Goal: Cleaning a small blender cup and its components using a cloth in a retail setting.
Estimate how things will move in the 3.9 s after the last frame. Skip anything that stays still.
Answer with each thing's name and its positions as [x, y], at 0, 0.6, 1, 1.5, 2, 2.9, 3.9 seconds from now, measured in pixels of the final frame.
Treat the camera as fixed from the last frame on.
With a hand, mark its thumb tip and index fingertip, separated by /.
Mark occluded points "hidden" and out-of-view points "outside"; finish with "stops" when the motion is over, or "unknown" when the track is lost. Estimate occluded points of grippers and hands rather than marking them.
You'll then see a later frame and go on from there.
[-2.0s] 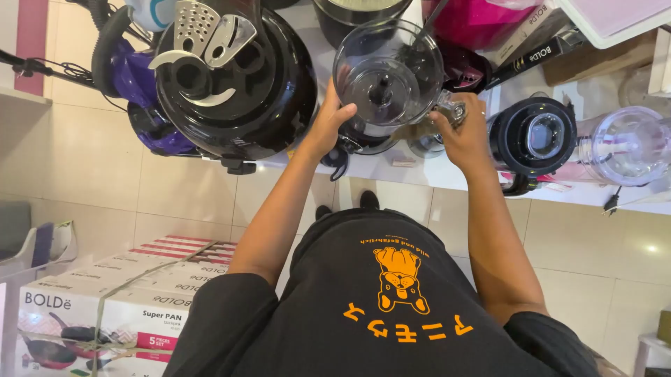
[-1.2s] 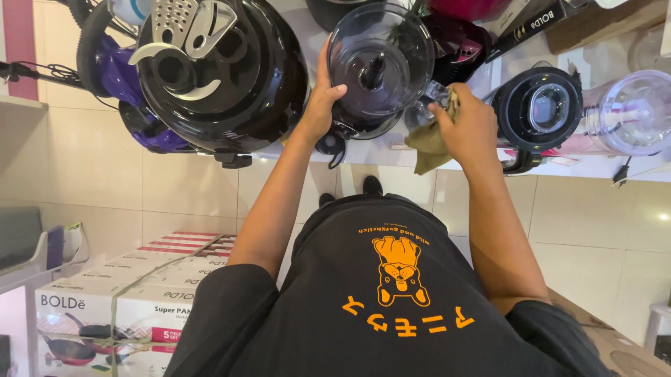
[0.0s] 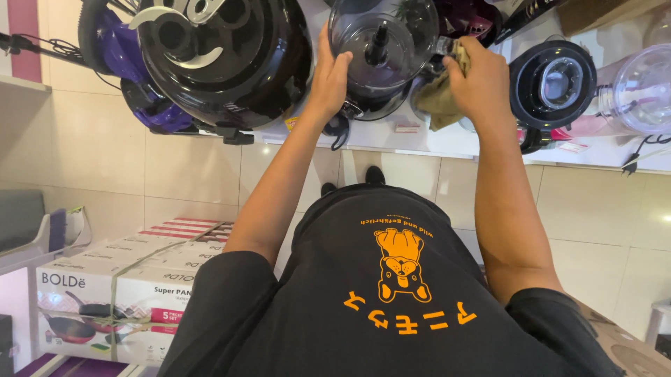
olive cleaning cloth: [437, 96] [427, 108] [426, 98] [445, 91] [329, 109] [155, 132] [323, 67]
left hand: [345, 53]/[333, 17] [384, 109]/[328, 50] [389, 104]/[331, 52] [386, 112]/[331, 72] [338, 128]/[344, 118] [156, 133]/[157, 117] [201, 140]/[203, 150]
right hand: [449, 59]/[456, 53] [417, 74]/[455, 83] [422, 71]/[455, 78] [447, 52]/[462, 43] [327, 108]/[315, 79] [147, 136]/[150, 107] [347, 59]/[347, 32]

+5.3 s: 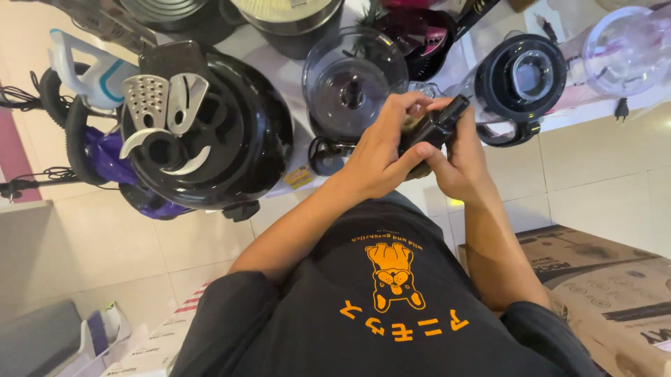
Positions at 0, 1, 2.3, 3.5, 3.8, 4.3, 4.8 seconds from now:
olive cleaning cloth: [415, 157] [345, 157] [263, 207] [204, 202] [267, 194] [331, 173] [330, 176]
black plastic spindle: [436, 125] [354, 82] [263, 126] [266, 126] [339, 92] [346, 91] [346, 92]
left hand: [432, 147]/[427, 98] [366, 136]/[358, 134] [266, 182]/[265, 177] [220, 175]/[204, 152] [283, 169]/[289, 160] [349, 155]/[348, 145] [347, 159]/[347, 148]
right hand: [425, 148]/[437, 108] [347, 92]/[342, 60] [261, 140]/[240, 127] [279, 134]/[263, 125] [335, 109]/[345, 84] [360, 109]/[349, 70] [355, 115]/[341, 54]

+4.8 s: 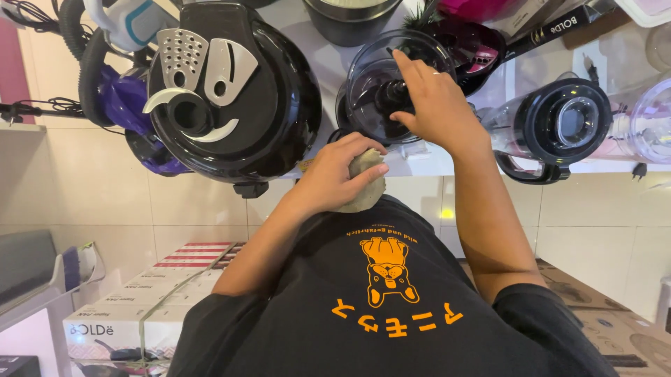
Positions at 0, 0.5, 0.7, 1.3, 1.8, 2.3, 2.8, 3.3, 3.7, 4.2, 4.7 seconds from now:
olive cleaning cloth: [364, 181] [307, 193] [264, 206] [202, 230] [212, 222] [307, 240] [298, 246] [250, 156] [202, 121] [226, 112] [206, 152]
S-shaped metal chopping blade: [190, 113] [190, 113] [190, 113] [191, 115] [232, 164] [308, 195] [270, 211] [154, 190] [165, 175] [187, 178] [154, 167]
left hand: [384, 167]/[384, 155] [315, 164]/[326, 163] [268, 168]/[287, 171] [210, 196]/[224, 202] [210, 192]/[220, 166] [303, 208]/[303, 200] [263, 228]/[275, 220] [149, 220]/[161, 210] [156, 201]/[164, 193] [171, 204]/[185, 196] [155, 198]/[163, 168]
right hand: [393, 119]/[397, 56] [376, 113]/[377, 89] [324, 156]/[320, 150] [201, 134]/[197, 126] [247, 172]/[243, 176] [349, 187]/[348, 167] [312, 257]/[318, 196] [267, 166]/[268, 139] [234, 129]/[242, 90] [267, 142]/[269, 130] [190, 178]/[201, 175]

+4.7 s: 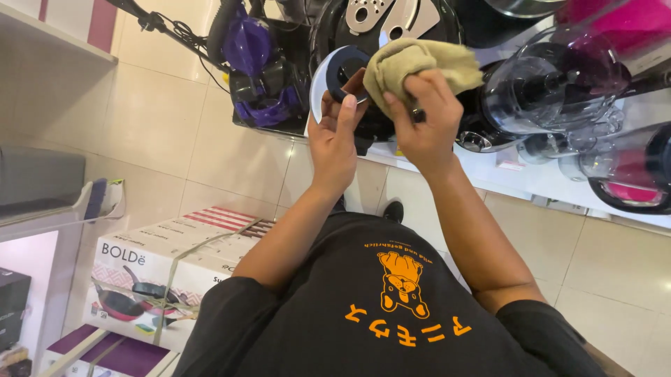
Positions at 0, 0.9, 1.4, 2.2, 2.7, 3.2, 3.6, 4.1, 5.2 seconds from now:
olive cleaning cloth: [417, 69] [402, 78] [425, 56] [396, 47] stops
S-shaped metal chopping blade: [347, 75] [362, 97] [300, 90] [390, 122] [434, 123] [443, 133] [435, 149] [443, 136] [462, 167]
black curved plastic blade attachment: [435, 149] [435, 149] [435, 149] [437, 147] [480, 171] [467, 148] [468, 147] [485, 164] [471, 150]
left hand: [352, 100]/[356, 79] [369, 109]/[367, 100] [294, 105]/[300, 97] [377, 137]/[381, 131] [416, 133]/[419, 120] [444, 151]/[450, 133] [435, 167]/[432, 156] [426, 150]/[432, 139] [432, 165]/[441, 139]
right hand: [390, 91]/[402, 90] [390, 88]/[390, 94] [456, 24]/[449, 34] [433, 161]/[438, 156] [476, 191]/[484, 182] [469, 177]/[483, 165] [453, 169]/[484, 170] [465, 191]/[552, 126] [502, 166]/[473, 141]

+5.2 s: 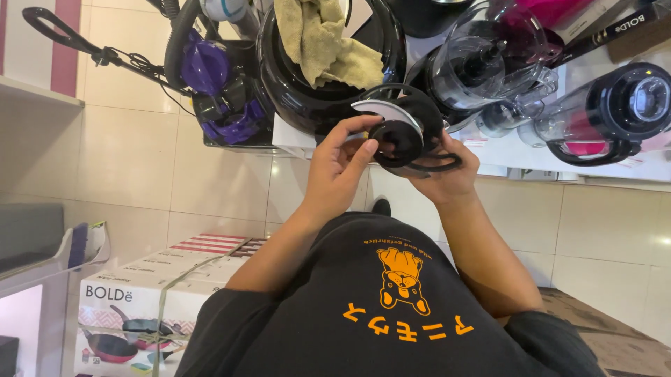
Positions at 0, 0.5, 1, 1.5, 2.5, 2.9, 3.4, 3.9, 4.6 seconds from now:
S-shaped metal chopping blade: [396, 138] [395, 132] [398, 126] [397, 122] [397, 112] [396, 112] [405, 109] [410, 115] [416, 113]
black curved plastic blade attachment: [418, 128] [403, 139] [404, 137] [412, 124] [414, 116] [413, 115] [424, 113] [431, 109] [425, 117]
left hand: [376, 143]/[380, 118] [373, 137]/[370, 114] [377, 127]/[375, 107] [380, 125]/[376, 107] [381, 111]/[379, 109] [382, 111]/[378, 113] [393, 108]/[389, 111] [401, 109]/[396, 113] [401, 108]/[390, 115]
right hand: [446, 137]/[414, 117] [428, 136]/[397, 128] [429, 136]/[402, 120] [437, 131]/[410, 86] [430, 128]/[409, 79] [428, 123]/[406, 76] [442, 124]/[417, 75] [446, 126]/[427, 73] [450, 123]/[426, 74]

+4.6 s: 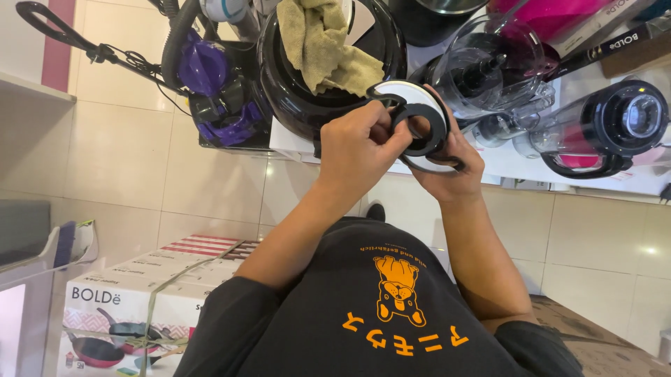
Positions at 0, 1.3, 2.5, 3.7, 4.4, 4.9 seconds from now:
olive cleaning cloth: [325, 50] [325, 50] [325, 50] [317, 28] outside [309, 24]
S-shaped metal chopping blade: [418, 127] [396, 126] [389, 112] [316, 88] [277, 47] [300, 51]
black curved plastic blade attachment: [427, 130] [399, 112] [395, 115] [321, 92] [282, 51] [305, 56]
left hand: [404, 122]/[392, 128] [394, 121]/[400, 85] [389, 82]/[401, 110] [300, 85]/[312, 70] [271, 33]/[288, 54] [296, 35]/[308, 51]
right hand: [451, 137]/[429, 88] [409, 137]/[415, 119] [441, 129]/[403, 115] [339, 31]/outside outside [353, 8]/outside

